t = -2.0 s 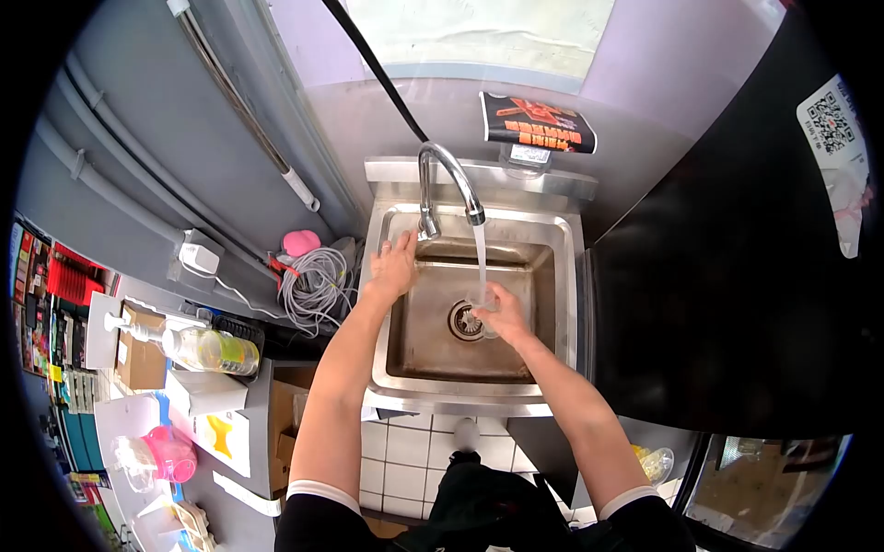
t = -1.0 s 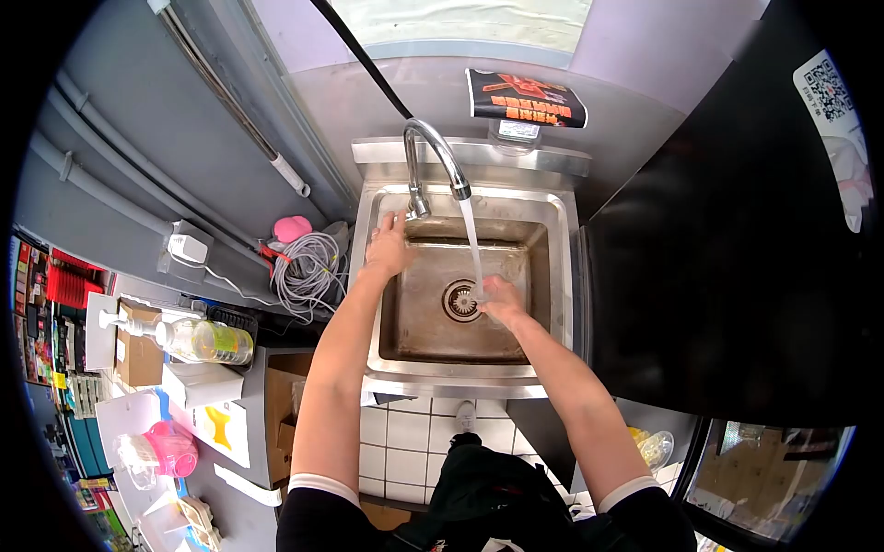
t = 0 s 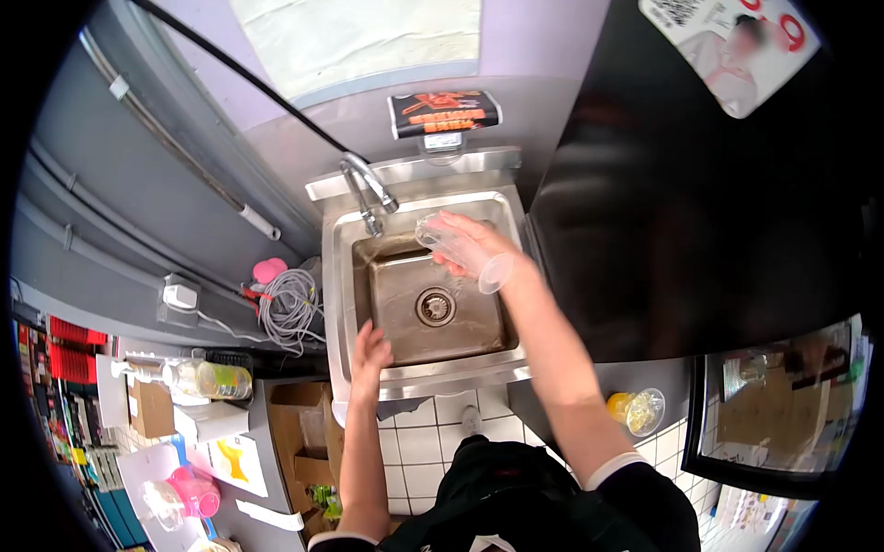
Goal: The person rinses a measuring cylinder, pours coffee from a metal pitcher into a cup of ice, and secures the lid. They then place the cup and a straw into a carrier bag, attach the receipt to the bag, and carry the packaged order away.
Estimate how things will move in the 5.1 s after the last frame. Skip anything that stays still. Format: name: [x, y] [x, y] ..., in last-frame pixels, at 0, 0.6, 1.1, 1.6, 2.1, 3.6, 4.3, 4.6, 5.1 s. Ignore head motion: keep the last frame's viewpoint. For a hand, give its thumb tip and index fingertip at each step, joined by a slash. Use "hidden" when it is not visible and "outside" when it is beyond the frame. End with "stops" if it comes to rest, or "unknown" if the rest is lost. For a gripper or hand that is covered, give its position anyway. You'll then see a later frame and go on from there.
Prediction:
clear plastic measuring cylinder: [459, 250] [509, 413] [676, 491] [690, 491] [676, 482] hidden hidden hidden hidden
glass fridge door with orange poster: [773, 407] [773, 407] [773, 407] [828, 405] [754, 310] stops
clear plastic cup of ice: [637, 410] [637, 410] [637, 409] [619, 443] [588, 493] [656, 399] [644, 403] [635, 412] [635, 415]
small steel pitcher with handle: hidden hidden hidden hidden [753, 372] [753, 372] [750, 375] [722, 410] [689, 414]
left hand: [386, 344]/[369, 322] [437, 403]/[423, 386] [637, 424]/[621, 395] [622, 447]/[608, 429] [592, 494]/[578, 478] [665, 399]/[646, 391] [656, 412]/[640, 396] [647, 424]/[629, 408] [646, 430]/[630, 410]
right hand: [439, 224]/[427, 243] [498, 424]/[505, 387] [670, 494]/[685, 474] [686, 501]/[693, 484] [673, 486]/[681, 458] [746, 345]/[753, 337] [758, 383]/[752, 388] [735, 410]/[730, 415] [683, 433]/[688, 433]

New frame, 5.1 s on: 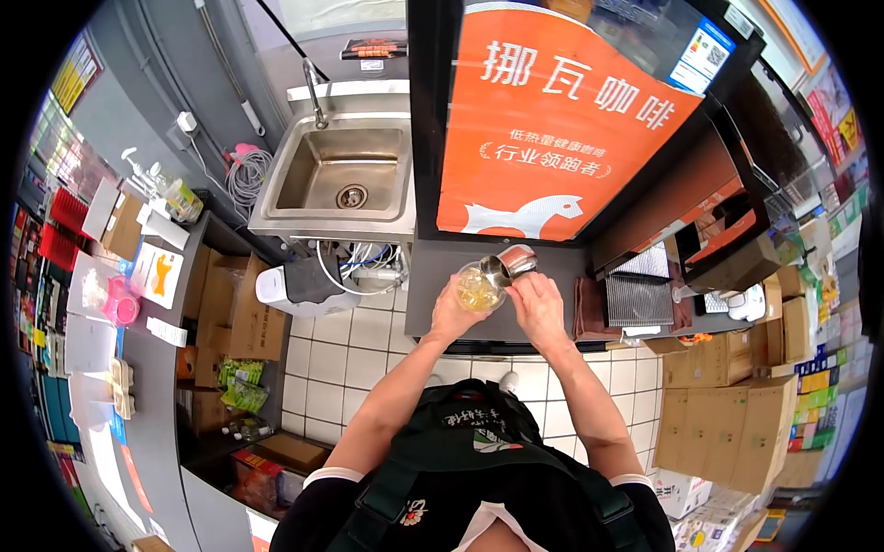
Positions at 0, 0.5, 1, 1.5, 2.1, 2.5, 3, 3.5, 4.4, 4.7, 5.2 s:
small steel pitcher with handle: [514, 262] [499, 271] [490, 276] [496, 275] [501, 270] [509, 269] [542, 265] [542, 262] hidden hidden hidden
left hand: [490, 310]/[469, 275] [491, 308]/[468, 272] [490, 309]/[468, 269] [490, 309]/[467, 272] [492, 304]/[462, 273] [493, 303]/[462, 274] [465, 333]/[416, 315] [359, 517]/[352, 520] outside stops
right hand: [509, 289]/[517, 291] [503, 311]/[500, 308] [501, 321]/[499, 317] [501, 318]/[506, 319] [509, 306]/[518, 307] [513, 298]/[525, 299] [547, 273]/[545, 274] [555, 261]/[552, 270] [273, 363]/[281, 368] [266, 380]/[272, 383] [262, 398]/[266, 398]

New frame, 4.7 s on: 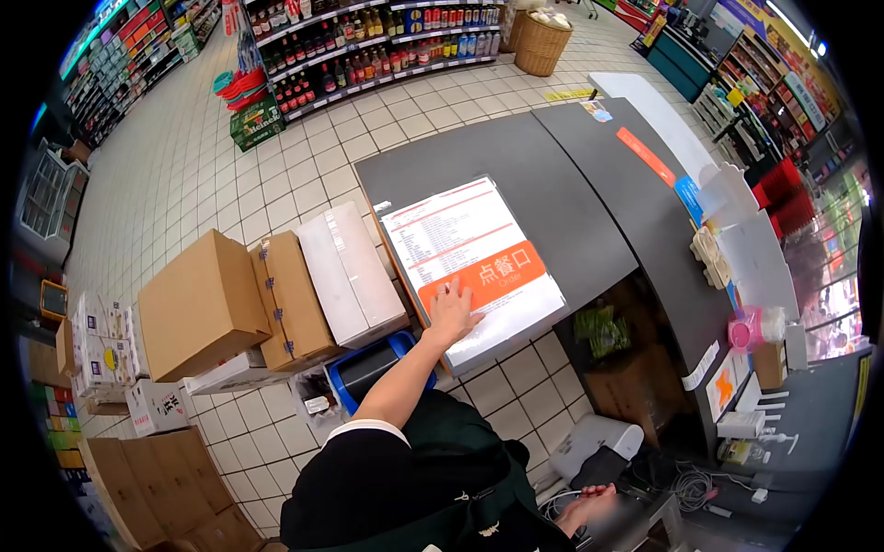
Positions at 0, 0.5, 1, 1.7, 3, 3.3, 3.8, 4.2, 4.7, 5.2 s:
left hand: [479, 317]/[467, 293] [482, 320]/[468, 288] [481, 320]/[468, 287] [504, 331]/[501, 302] outside outside outside outside unknown
right hand: [615, 487]/[609, 486] [612, 471]/[608, 470] [611, 469]/[606, 467] [593, 490]/[589, 488] outside outside outside outside unknown

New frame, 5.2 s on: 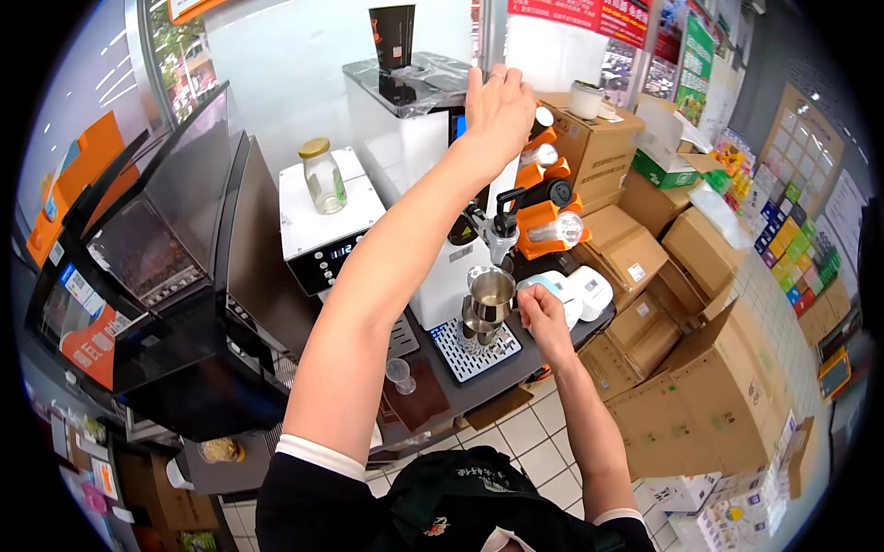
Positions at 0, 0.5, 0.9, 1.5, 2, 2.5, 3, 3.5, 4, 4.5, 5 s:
clear plastic cup of ice: [221, 450] [221, 450] [221, 450] [225, 450] [230, 493] [412, 438] [434, 377] [421, 377] [466, 395] [410, 381] [438, 369]
left hand: [507, 108]/[519, 96] [513, 111]/[525, 69] [410, 408]/[377, 406] [230, 448]/[194, 423] [237, 504]/[213, 470] [419, 456]/[414, 414] [441, 397]/[440, 357] [426, 399]/[428, 359] [462, 415]/[475, 378] [414, 402]/[418, 364] [450, 392]/[441, 344]
right hand: [521, 291]/[522, 307] [522, 276]/[525, 290] [528, 273]/[531, 286] [527, 272]/[529, 284] [529, 276]/[528, 288] [530, 269]/[533, 283] [525, 267]/[531, 278] unknown

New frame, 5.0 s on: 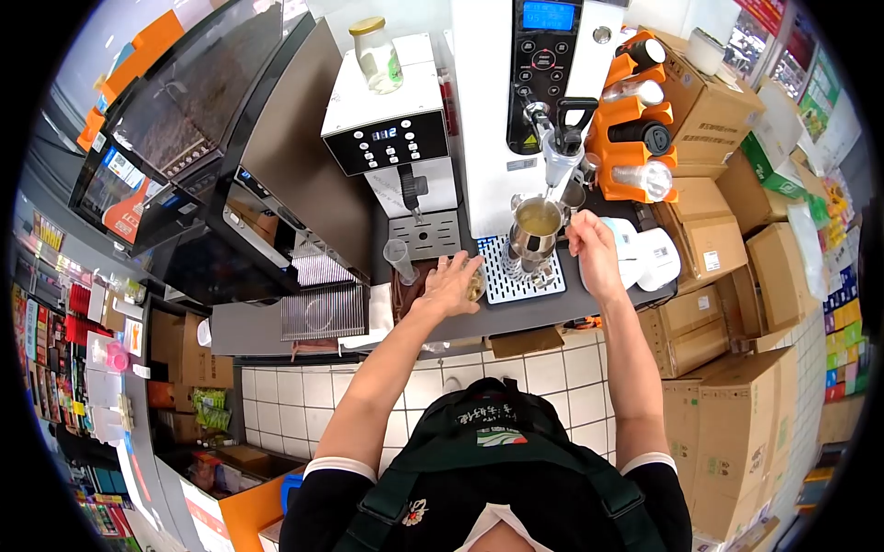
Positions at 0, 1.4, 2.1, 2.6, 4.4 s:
small steel pitcher with handle: [536, 226] [524, 235] [492, 284] [490, 278] [471, 268]
left hand: [472, 312]/[479, 258] [551, 46]/outside [404, 343]/[392, 318] [413, 357]/[408, 333] unknown
right hand: [575, 218]/[574, 232] [566, 232]/[566, 247] [515, 278]/[521, 292] [508, 273]/[516, 283] [481, 271]/[488, 273]

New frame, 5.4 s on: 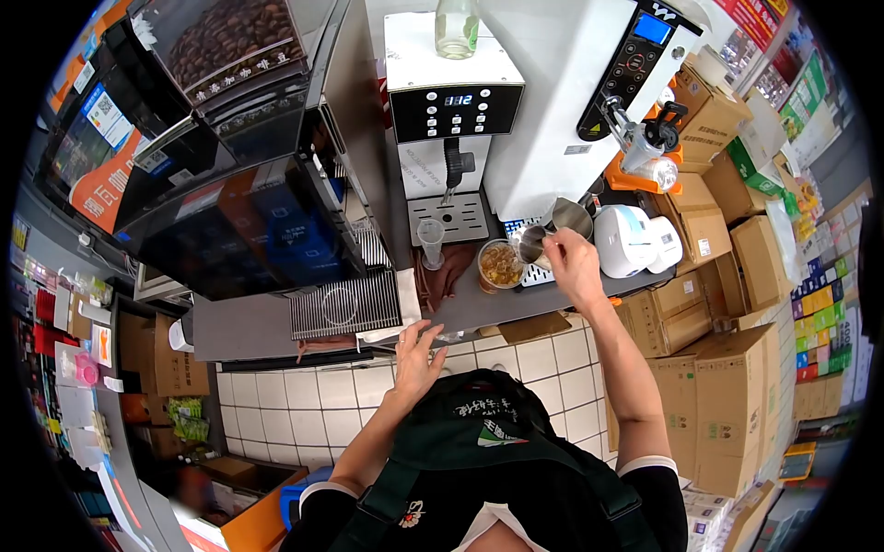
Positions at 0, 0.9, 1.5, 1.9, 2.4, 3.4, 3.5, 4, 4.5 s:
clear plastic cup of ice: [500, 265] [500, 265] [500, 265] [500, 265] [500, 265] [510, 267] [508, 269] [461, 353] [301, 436]
small steel pitcher with handle: [536, 246] [539, 249] [539, 238] [534, 247] [537, 238] [613, 263] [626, 255] [534, 272] [359, 306]
left hand: [443, 351]/[440, 327] [465, 342]/[458, 317] [467, 351]/[460, 327] [467, 346]/[460, 321] [469, 340]/[460, 315] [503, 295]/[522, 252] [502, 298]/[521, 254] [456, 385]/[479, 326] [300, 463]/[304, 415]
right hand: [547, 241]/[555, 248] [540, 266]/[548, 266] [539, 259]/[546, 255] [544, 256]/[551, 256] [535, 269]/[540, 266] [641, 268]/[640, 282] [651, 256]/[651, 273] [567, 263]/[567, 275] [387, 302]/[391, 319]

